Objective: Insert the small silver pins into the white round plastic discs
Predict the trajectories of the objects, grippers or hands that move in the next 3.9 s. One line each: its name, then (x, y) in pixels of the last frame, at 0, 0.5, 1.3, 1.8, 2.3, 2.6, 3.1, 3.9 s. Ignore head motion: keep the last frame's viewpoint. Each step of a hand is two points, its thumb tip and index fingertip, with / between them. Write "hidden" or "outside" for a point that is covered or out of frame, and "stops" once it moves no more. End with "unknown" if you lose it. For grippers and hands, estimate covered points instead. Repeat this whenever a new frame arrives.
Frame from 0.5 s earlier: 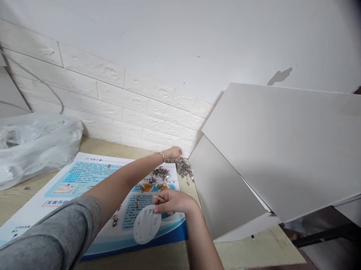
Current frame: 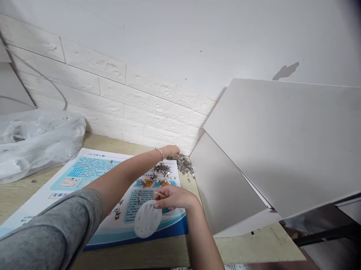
left hand: (176, 156)/(175, 157) (178, 156)/(180, 157) (178, 157)/(179, 159) (180, 156)/(187, 155) (172, 155)/(172, 157) (176, 155)/(178, 156) (181, 157)/(182, 155) unknown

